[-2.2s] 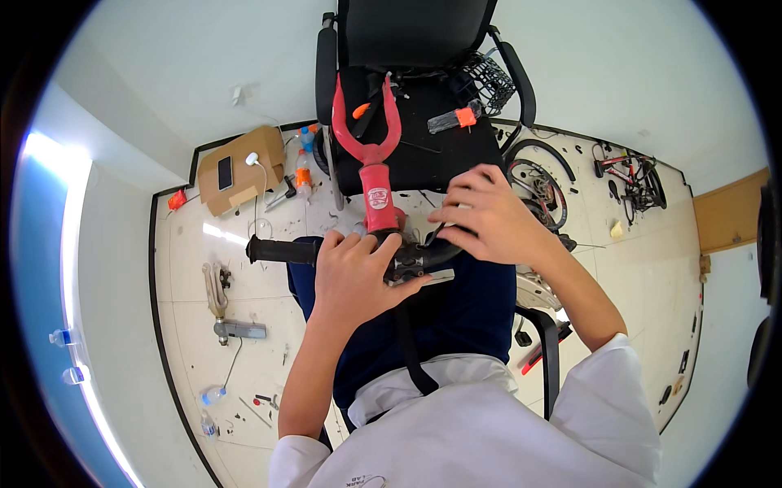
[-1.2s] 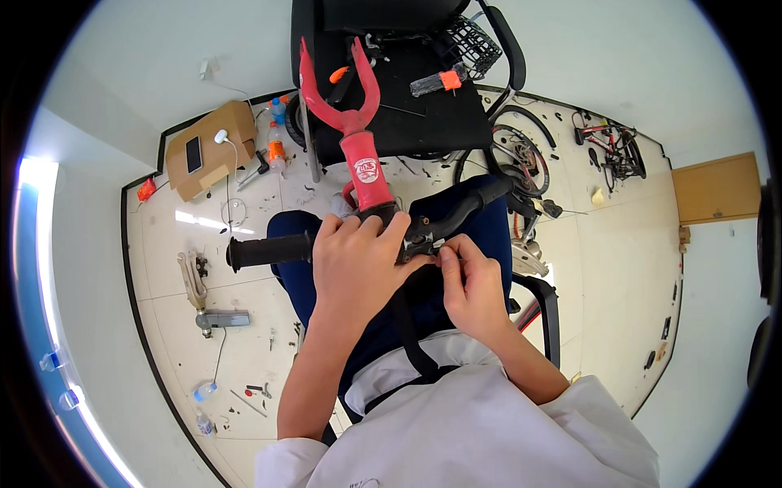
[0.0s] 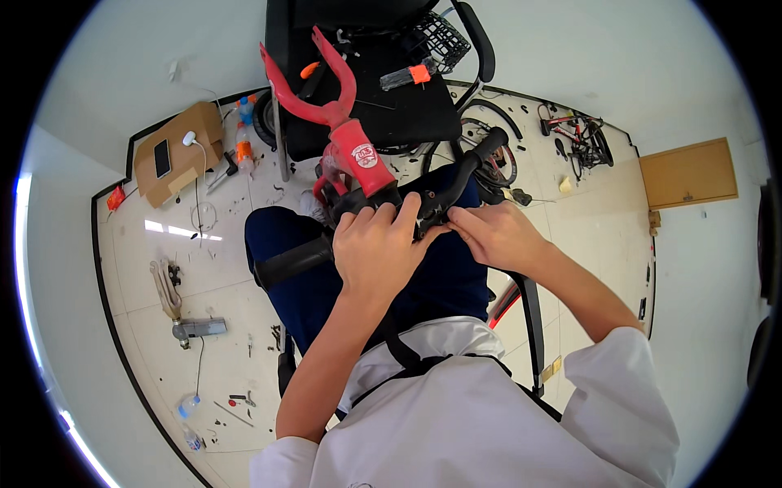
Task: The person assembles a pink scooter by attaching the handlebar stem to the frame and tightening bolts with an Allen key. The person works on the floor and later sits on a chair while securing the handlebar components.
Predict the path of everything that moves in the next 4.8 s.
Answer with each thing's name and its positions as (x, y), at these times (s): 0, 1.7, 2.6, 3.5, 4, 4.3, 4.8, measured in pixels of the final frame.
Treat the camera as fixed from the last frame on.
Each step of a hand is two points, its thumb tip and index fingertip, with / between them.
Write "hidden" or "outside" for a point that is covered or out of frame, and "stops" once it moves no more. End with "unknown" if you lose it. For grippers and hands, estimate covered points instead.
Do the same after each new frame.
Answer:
pink bike frame with fork and black handlebar: (364, 156) (342, 159) (311, 196) (362, 159) (367, 160) stops
black Allen key: hidden hidden hidden hidden (467, 240) (467, 181) (473, 200)
left hand: (435, 229)/(411, 201) (402, 218)/(383, 194) (300, 279)/(300, 239) (360, 259)/(346, 251) (376, 252)/(351, 257) (376, 247)/(350, 252) (372, 249)/(351, 247)
right hand: (456, 227)/(457, 219) (296, 229)/(298, 214) (309, 278)/(305, 273) (388, 280)/(397, 269) (496, 270)/(489, 248) (483, 138)/(470, 137) (399, 267)/(392, 258)

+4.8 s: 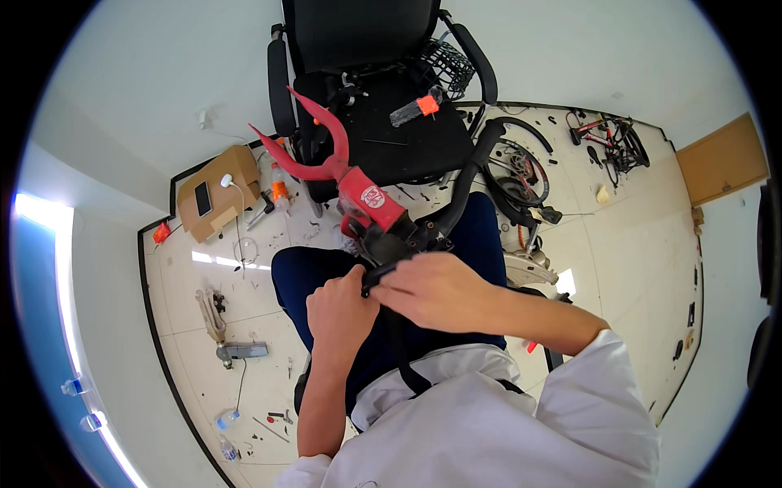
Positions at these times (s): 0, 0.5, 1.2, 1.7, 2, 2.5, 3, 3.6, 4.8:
pink bike frame with fork and black handlebar: (371, 198) (371, 197) (372, 199) (407, 207) (403, 204) (392, 201) (397, 201) (391, 200) (366, 212)
black Allen key: (471, 232) (481, 248) (486, 217) (472, 268) (470, 272) (461, 264) (465, 267) (461, 249) (455, 240)
left hand: (379, 283)/(360, 282) (379, 282)/(359, 286) (381, 283)/(361, 289) (416, 293)/(391, 296) (413, 291)/(390, 292) (406, 286)/(382, 289) (411, 286)/(387, 288) (419, 283)/(395, 283) (393, 303)/(385, 297)
right hand: (394, 301)/(386, 293) (513, 235)/(506, 225) (478, 234)/(477, 236) (472, 272)/(468, 281) (474, 277)/(471, 285) (463, 270)/(463, 272) (464, 271)/(467, 275) (470, 248)/(465, 266) (449, 256)/(467, 248)

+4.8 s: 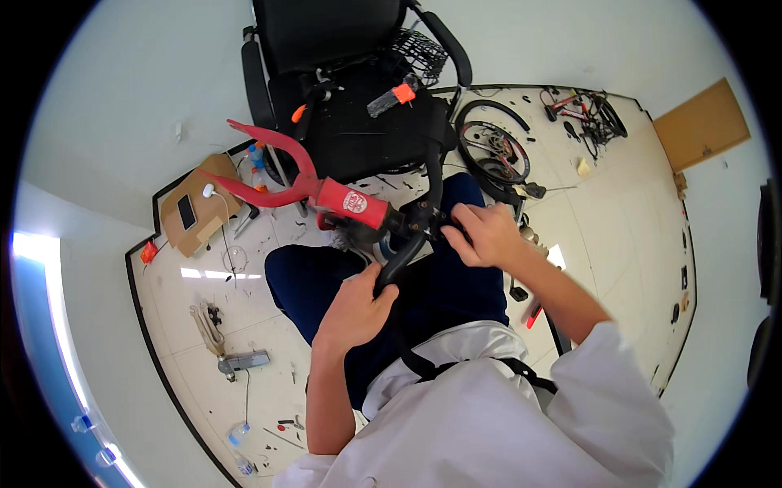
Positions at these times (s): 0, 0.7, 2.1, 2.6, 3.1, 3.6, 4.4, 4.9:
pink bike frame with fork and black handlebar: (354, 203) (340, 209) (336, 209) (337, 211) (335, 212) (338, 215) (339, 263) (382, 237)
black Allen key: (446, 220) (422, 220) (422, 235) hidden hidden hidden hidden hidden
left hand: (392, 290)/(383, 286) (378, 294)/(368, 290) (373, 295)/(361, 298) (373, 298)/(363, 298) (372, 297)/(363, 295) (371, 302)/(362, 296) (377, 354)/(366, 344) (359, 335)/(352, 322)
right hand: (441, 236)/(459, 226) (382, 143)/(390, 142) (417, 241)/(419, 234) (404, 239)/(405, 230) (402, 248)/(405, 239) (408, 250)/(407, 242) (415, 304)/(406, 301) (419, 302)/(409, 292)

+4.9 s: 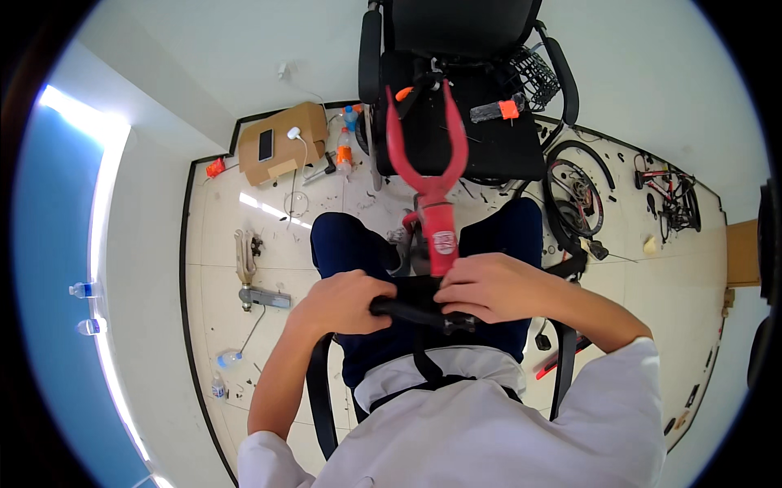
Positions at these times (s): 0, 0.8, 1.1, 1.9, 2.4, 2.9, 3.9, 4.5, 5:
pink bike frame with fork and black handlebar: (441, 239) (475, 240) (477, 242) (471, 230) (474, 229) (470, 228) (471, 230) (471, 212) (472, 210)
black Allen key: hidden hidden hidden hidden (515, 295) (511, 291) (457, 314) (459, 310) (453, 311)
left hand: (383, 319)/(381, 305) (429, 322)/(420, 313) (430, 324)/(423, 314) (420, 313)/(415, 302) (428, 309)/(424, 295) (426, 309)/(424, 297) (426, 313)/(429, 280) (417, 291)/(437, 276) (426, 285)/(435, 272)
right hand: (450, 312)/(445, 300) (503, 314)/(507, 302) (503, 313)/(505, 303) (498, 308)/(498, 294) (509, 307)/(517, 288) (507, 300)/(509, 279) (499, 305)/(491, 295) (493, 292)/(488, 282) (470, 298)/(493, 271)

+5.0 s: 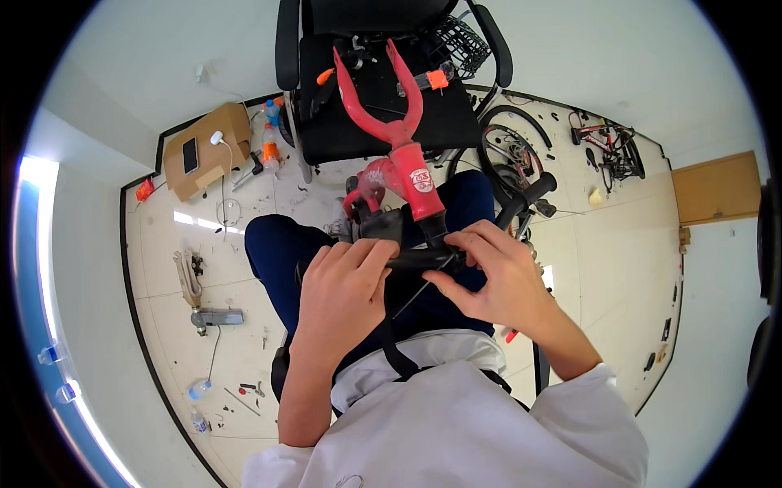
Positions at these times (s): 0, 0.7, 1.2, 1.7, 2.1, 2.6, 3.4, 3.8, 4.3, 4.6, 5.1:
pink bike frame with fork and black handlebar: (419, 181) (417, 180) (405, 177) (409, 179) (392, 162) (403, 174) (411, 177) (404, 175) stops
black Allen key: (417, 294) (431, 289) (454, 287) (485, 226) (427, 229) (435, 221) (446, 211) (455, 234) (465, 258) (470, 249) (509, 180)
left hand: (382, 271)/(389, 255) (386, 272)/(391, 259) (371, 267)/(371, 253) (374, 271)/(373, 258) (369, 266)/(365, 262) (366, 267)/(363, 258) (370, 268)/(368, 262) (365, 269)/(365, 255) (364, 264)/(358, 260) stops
right hand: (432, 277)/(453, 243) (410, 312)/(466, 222) (451, 309)/(465, 262) (504, 208)/(500, 199) (411, 206)/(383, 199) (443, 316)/(432, 311) (462, 182)/(440, 174) (437, 307)/(423, 299) (470, 275)/(471, 254) (459, 245)/(468, 241) (502, 200)/(499, 197)

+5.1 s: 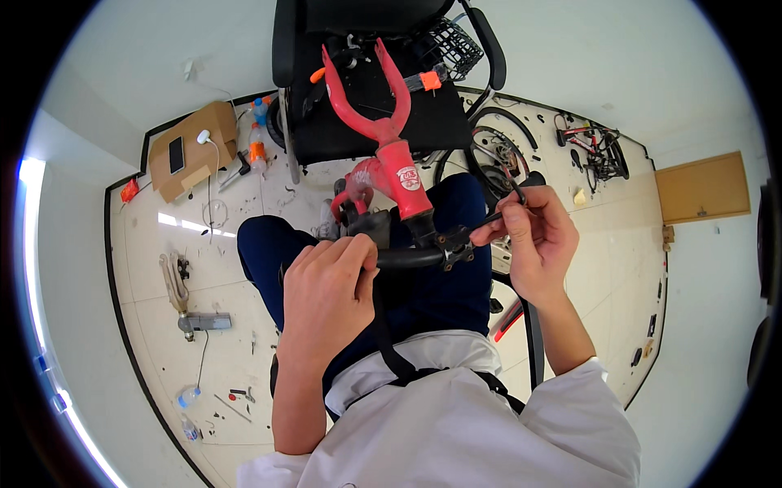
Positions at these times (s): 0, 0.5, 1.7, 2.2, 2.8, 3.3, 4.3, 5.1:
black Allen key: (513, 185) (494, 237) (495, 242) (499, 248) (473, 206) (455, 241) (506, 257) (501, 259)
right hand: (507, 205)/(503, 201) (461, 244)/(470, 231) (451, 248)/(447, 224) (454, 247)/(457, 239) (462, 242)/(469, 231) (444, 251)/(449, 241) (472, 246)/(471, 240) (458, 248)/(461, 242)

